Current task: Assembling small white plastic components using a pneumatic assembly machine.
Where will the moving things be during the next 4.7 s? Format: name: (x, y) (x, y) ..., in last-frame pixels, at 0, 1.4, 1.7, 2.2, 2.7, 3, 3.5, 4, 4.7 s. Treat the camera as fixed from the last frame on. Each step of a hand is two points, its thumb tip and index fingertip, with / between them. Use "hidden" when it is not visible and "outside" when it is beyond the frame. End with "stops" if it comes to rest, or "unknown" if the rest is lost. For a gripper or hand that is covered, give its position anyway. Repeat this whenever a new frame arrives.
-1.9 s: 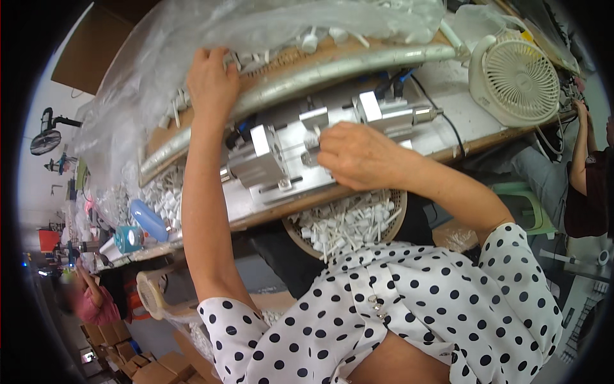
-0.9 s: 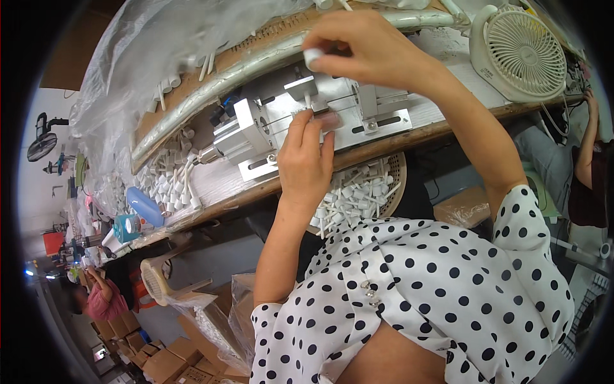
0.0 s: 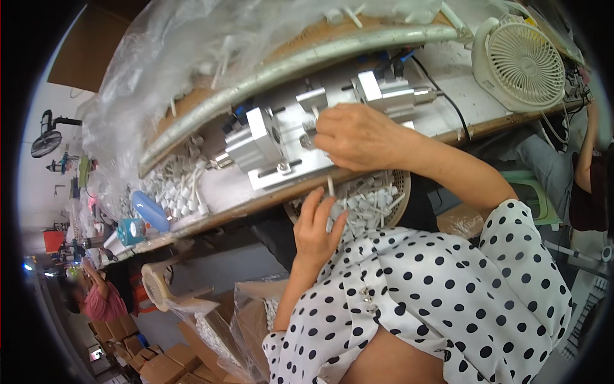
clear plastic bag: (182, 53) outside outside outside outside outside outside outside outside
heap of white plastic parts: hidden (277, 36) (281, 41) (283, 40) (273, 43) (281, 40) (285, 48) (285, 59) (289, 65)
left hand: (340, 213)/(331, 201) outside outside outside outside outside outside outside outside
right hand: (331, 149)/(334, 146) outside outside outside outside outside outside unknown

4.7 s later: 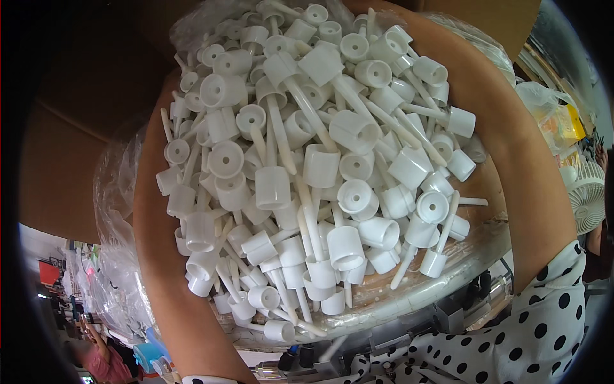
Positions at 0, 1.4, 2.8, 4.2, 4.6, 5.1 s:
clear plastic bag: (206, 24) (118, 183) (123, 213) stops
heap of white plastic parts: (307, 168) (311, 178) (265, 248) stops
white cap with stem: hidden hidden (338, 305) hidden (352, 317) (377, 303)
left hand: (203, 71)/(212, 70) (203, 83)/(207, 80) (92, 170)/(92, 149) (366, 358)/(371, 351) (369, 357)/(373, 351) (363, 362)/(371, 355)

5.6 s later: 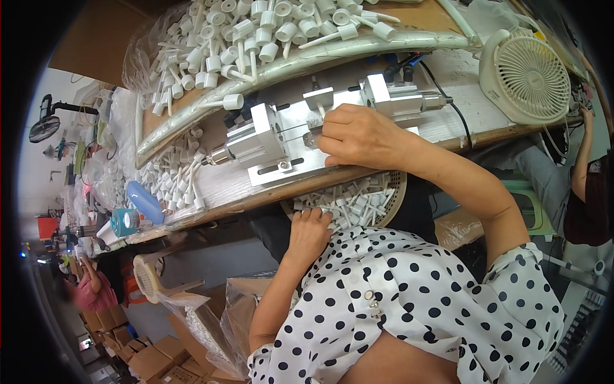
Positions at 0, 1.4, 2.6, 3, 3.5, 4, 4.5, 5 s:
white cap with stem: (229, 102) (326, 116) hidden hidden hidden hidden hidden hidden
white cap with stem: hidden (382, 49) (333, 158) hidden hidden hidden hidden hidden
white cap with stem: hidden hidden (219, 78) (311, 134) (324, 116) (348, 186) hidden hidden
white cap with stem: hidden hidden hidden (389, 50) (385, 97) (325, 123) (331, 147) hidden
white cap with stem: hidden hidden hidden hidden hidden hidden (193, 71) (317, 115)
left hand: (328, 227)/(329, 220) (342, 150)/(338, 133) (221, 84)/(222, 70) (312, 147)/(309, 135) (342, 146)/(336, 131) (197, 57)/(196, 47) (201, 69)/(195, 60) (333, 147)/(330, 133)
right hand: (335, 160)/(335, 145) (376, 32)/(365, 28) (382, 64)/(372, 51) (398, 59)/(387, 40) (394, 110)/(389, 89) (342, 150)/(343, 140) (348, 91)/(344, 77) (390, 20)/(383, 13)

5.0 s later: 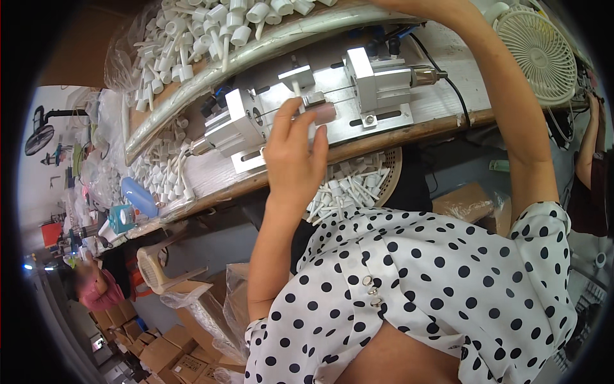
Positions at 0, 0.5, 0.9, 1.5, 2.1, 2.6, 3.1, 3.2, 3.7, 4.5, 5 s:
white cap with stem: (298, 96) (317, 125) hidden hidden hidden hidden hidden hidden hidden hidden hidden
white cap with stem: hidden (386, 60) (306, 93) (334, 170) hidden hidden hidden hidden hidden hidden hidden
white cap with stem: hidden hidden (194, 40) (188, 78) (309, 94) hidden hidden hidden hidden hidden hidden
white cap with stem: hidden hidden hidden hidden (408, 24) (306, 94) (318, 161) hidden hidden hidden hidden
white cap with stem: hidden hidden hidden hidden hidden (189, 59) (291, 138) (315, 119) (307, 96) hidden hidden
white cap with stem: hidden hidden hidden hidden hidden hidden hidden hidden (263, 18) (314, 122) hidden
white cap with stem: hidden hidden hidden hidden hidden hidden hidden hidden hidden (210, 47) (266, 85)
left hand: (317, 129)/(313, 114) (284, 103)/(284, 87) (216, 30)/(198, 41) (191, 92)/(187, 77) (318, 139)/(322, 113) (194, 60)/(183, 55) (300, 133)/(288, 118) (327, 138)/(317, 121) (331, 129)/(322, 113) (201, 39)/(198, 38) (287, 89)/(262, 81)
right hand: outside (382, 76)/(390, 49) (320, 146)/(327, 124) outside (395, 39)/(389, 21) (322, 145)/(310, 125) (251, 35)/(257, 26) (246, 32)/(244, 30) (276, 19)/(286, 22) (321, 117)/(315, 98) outside

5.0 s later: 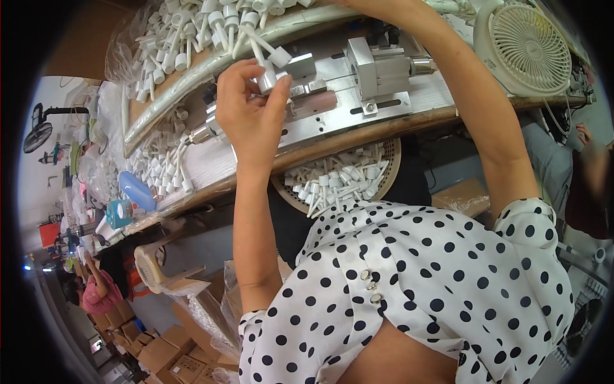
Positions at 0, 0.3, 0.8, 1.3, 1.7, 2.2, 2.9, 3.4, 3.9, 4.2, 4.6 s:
white cap with stem: (265, 76) (265, 81) (263, 81) (268, 79) (272, 81) (286, 112) (305, 85) hidden hidden hidden hidden
white cap with stem: (276, 55) (278, 58) (275, 59) (278, 58) (264, 34) hidden hidden hidden hidden hidden hidden
white cap with stem: hidden (331, 87) (303, 86) (319, 127) hidden hidden hidden hidden hidden hidden hidden
white cap with stem: hidden hidden hidden hidden hidden hidden outside (316, 98) (312, 113) (339, 165) hidden
white cap with stem: hidden hidden hidden hidden hidden hidden hidden hidden (209, 18) (235, 73) (311, 107)
white cap with stem: hidden hidden hidden hidden hidden hidden hidden hidden hidden outside (368, 8)
left hand: (285, 80)/(261, 72) (283, 83)/(259, 76) (284, 83)/(259, 77) (288, 84)/(264, 78) (292, 85)/(270, 78) (302, 121)/(281, 113) (329, 119)/(319, 103) (278, 130)/(275, 122) (201, 35)/(211, 22) (238, 77)/(226, 65) (324, 116)/(314, 100)
right hand: outside (343, 94)/(333, 71) (324, 127)/(320, 114) (317, 124)/(318, 105) (254, 36)/(270, 29) outside outside (332, 117)/(331, 106) (325, 115)/(320, 100) outside (374, 15)/outside

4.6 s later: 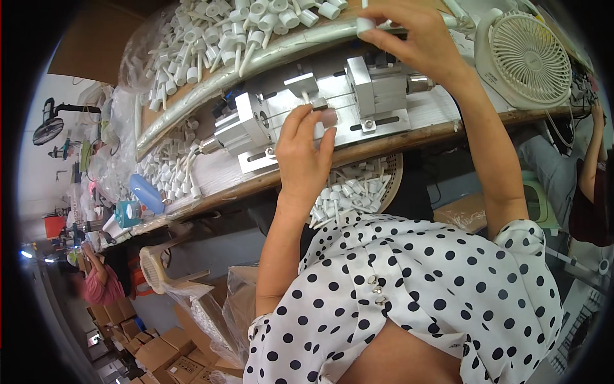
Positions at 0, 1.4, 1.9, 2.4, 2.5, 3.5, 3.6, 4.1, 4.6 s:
white cap with stem: (365, 25) (321, 169) hidden hidden hidden hidden hidden hidden hidden
white cap with stem: hidden (283, 128) (308, 100) hidden hidden hidden hidden hidden hidden
white cap with stem: hidden hidden (351, 16) (308, 97) (309, 99) hidden hidden hidden hidden
white cap with stem: hidden hidden hidden (228, 44) (228, 44) (283, 123) (279, 124) (279, 143) (294, 123)
white cap with stem: hidden hidden hidden hidden hidden (280, 87) (276, 89) (276, 97) (321, 117)
white cap with stem: hidden hidden hidden hidden hidden (336, 70) (321, 118) hidden hidden
left hand: (327, 129)/(318, 113) (288, 126)/(280, 114) (329, 130)/(321, 117) (232, 43)/(228, 40) (220, 44)/(217, 38) (293, 132)/(285, 123) (288, 133)/(280, 126) (282, 149)/(273, 140) (311, 143)/(306, 134)
right hand: (373, 31)/(368, 16) (328, 10)/(325, 1) (357, 24)/(358, 18) (324, 144)/(323, 125) (321, 145)/(322, 127) (346, 77)/(339, 60) (332, 125)/(329, 113) (319, 131)/(305, 112) (318, 91)/(304, 108)

